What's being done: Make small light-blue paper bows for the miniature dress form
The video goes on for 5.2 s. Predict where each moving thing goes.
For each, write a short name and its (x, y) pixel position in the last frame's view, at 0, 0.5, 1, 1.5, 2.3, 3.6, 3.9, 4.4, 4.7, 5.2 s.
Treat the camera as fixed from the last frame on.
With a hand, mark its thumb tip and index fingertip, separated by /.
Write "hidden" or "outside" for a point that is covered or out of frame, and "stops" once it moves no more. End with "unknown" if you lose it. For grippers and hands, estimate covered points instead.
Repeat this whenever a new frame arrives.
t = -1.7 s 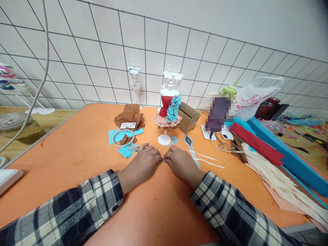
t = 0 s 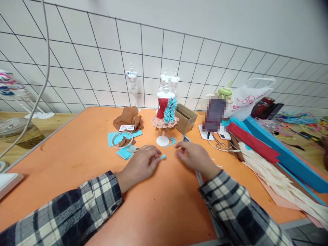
small light-blue paper bow piece: (163, 156) (161, 155) (156, 144) (160, 147) (162, 148) (165, 166) (166, 164) (162, 161) hidden hidden
thin white tie strip: hidden (191, 153) (172, 146) (156, 151) (159, 151) (164, 161) hidden hidden hidden hidden
left hand: (158, 159)/(158, 162) (158, 158)/(156, 162) (154, 148)/(153, 151) (157, 151)/(157, 151) (159, 153)/(160, 154) (156, 161)/(162, 164) (156, 160)/(163, 163) (158, 159)/(164, 157) (160, 159)/(161, 159) (160, 159)/(161, 160)
right hand: (179, 153)/(177, 149) (194, 154)/(195, 156) (179, 149)/(178, 150) (159, 151)/(160, 154) (160, 150)/(160, 154) (168, 149)/(165, 155) (165, 159)/(160, 160) (163, 161)/(161, 159) stops

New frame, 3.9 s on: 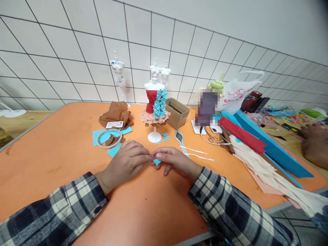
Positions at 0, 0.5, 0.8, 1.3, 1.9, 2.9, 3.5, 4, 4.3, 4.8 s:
small light-blue paper bow piece: (157, 162) (153, 159) hidden hidden hidden (154, 148) (153, 149) (155, 152) (155, 157) (154, 162)
left hand: (147, 159)/(154, 160) (149, 158)/(155, 155) (151, 157)/(152, 157) (151, 157)/(153, 158) (152, 157)/(153, 157) (148, 150)/(148, 152) (148, 152)/(149, 153) (151, 153)/(151, 155) (151, 157)/(150, 159) (151, 165)/(148, 167)
right hand: (155, 156)/(151, 158) (154, 159)/(153, 157) (154, 158)/(155, 156) (153, 159)/(155, 157) (154, 159)/(154, 155) (149, 154)/(148, 156) (154, 151)/(149, 156) (151, 157)/(151, 158) (152, 159)/(154, 157) (154, 165)/(152, 162)

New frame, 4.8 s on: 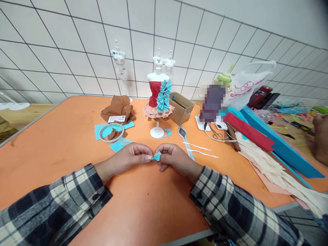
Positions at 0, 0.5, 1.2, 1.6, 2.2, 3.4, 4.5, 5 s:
small light-blue paper bow piece: (156, 157) (160, 160) (156, 153) (157, 152) (155, 152) (154, 149) (156, 152) (158, 149)
left hand: (153, 160)/(150, 162) (156, 158)/(155, 161) (154, 152)/(157, 151) (155, 152)/(155, 153) (155, 152)/(155, 154) (152, 148)/(156, 148) (153, 152)/(153, 153) (151, 150)/(152, 149)
right hand: (156, 160)/(155, 157) (158, 151)/(159, 148) (157, 154)/(157, 153) (157, 154)/(157, 150) (158, 153)/(155, 153) (159, 149)/(159, 150) (159, 154)/(157, 153) (160, 146)/(157, 145)

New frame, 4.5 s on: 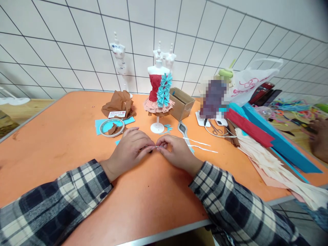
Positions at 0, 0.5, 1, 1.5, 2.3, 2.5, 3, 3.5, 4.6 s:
small light-blue paper bow piece: (156, 146) (158, 144) (155, 143) (154, 142) (127, 139) (126, 136) (125, 135) (127, 138) (136, 143)
black thread snips: (150, 151) (150, 151) (150, 151) (150, 151) (139, 145) (142, 142) (152, 143) (149, 137) (140, 147)
left hand: (153, 146)/(153, 148) (151, 144)/(152, 144) (152, 141)/(150, 143) (151, 140)/(149, 145) (122, 133)/(123, 144) (126, 137)/(125, 143) (124, 140)/(125, 144) (126, 141)/(131, 146) (136, 146)/(138, 154)
right hand: (159, 149)/(157, 148) (160, 140)/(157, 140) (158, 143)/(160, 143) (159, 142)/(158, 141) (136, 151)/(145, 145) (145, 147)/(150, 142) (162, 142)/(159, 140) (148, 145)/(141, 137) (142, 152)/(144, 157)

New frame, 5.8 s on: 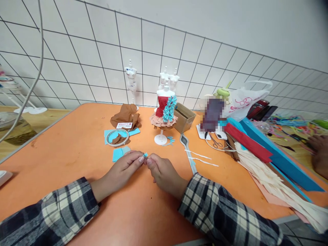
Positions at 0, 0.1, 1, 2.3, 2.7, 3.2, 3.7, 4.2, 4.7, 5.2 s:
small light-blue paper bow piece: (146, 155) (146, 156) (146, 154) (146, 157) (148, 159) (145, 156) (146, 160) (148, 161) (144, 152) (148, 155)
black thread snips: (147, 159) (147, 159) hidden (158, 155) (154, 163) (157, 151) (159, 157) (158, 157) (149, 158) (149, 160)
left hand: (145, 158)/(142, 168) (146, 158)/(143, 167) (146, 155)/(142, 167) (145, 157)/(151, 160) (146, 160)/(151, 165) (146, 166)/(152, 151) (149, 163)/(147, 167) (148, 163)/(147, 168) (144, 155)/(146, 159) (146, 158)/(146, 164)
right hand: (147, 160)/(149, 169) (148, 161)/(149, 169) (149, 155)/(143, 168) (151, 158)/(151, 151) (148, 165)/(147, 160) (152, 156)/(153, 155) (148, 162)/(147, 153) (148, 161)/(151, 161) (153, 156)/(153, 165) (152, 157)/(152, 167)

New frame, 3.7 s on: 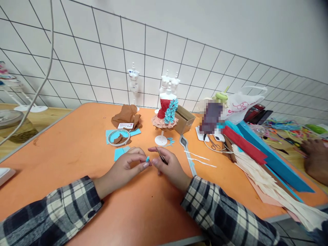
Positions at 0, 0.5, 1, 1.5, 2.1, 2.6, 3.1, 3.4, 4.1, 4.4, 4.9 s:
small light-blue paper bow piece: (148, 160) (149, 161) (146, 152) (149, 156) (146, 152) (150, 148) (161, 145) (164, 146) (157, 153) (157, 153) (159, 156)
black thread snips: (162, 156) (160, 157) (152, 158) (152, 160) (154, 157) (163, 160) stops
left hand: (150, 163)/(149, 167) (150, 163)/(148, 168) (145, 155)/(147, 159) (148, 158)/(147, 164) (146, 154)/(146, 162) (152, 154)/(154, 149) (155, 156)/(163, 147) (157, 153)/(159, 152) (155, 156)/(153, 160) (158, 155)/(156, 158) (160, 157)/(158, 159)
right hand: (150, 162)/(148, 153) (150, 161)/(152, 161) (155, 157)/(153, 165) (153, 158)/(153, 167) (157, 153)/(155, 164) (160, 160)/(164, 158) (163, 151)/(162, 151) (163, 150)/(160, 151) (160, 156)/(157, 158) (160, 156)/(157, 157) (162, 152)/(160, 152)

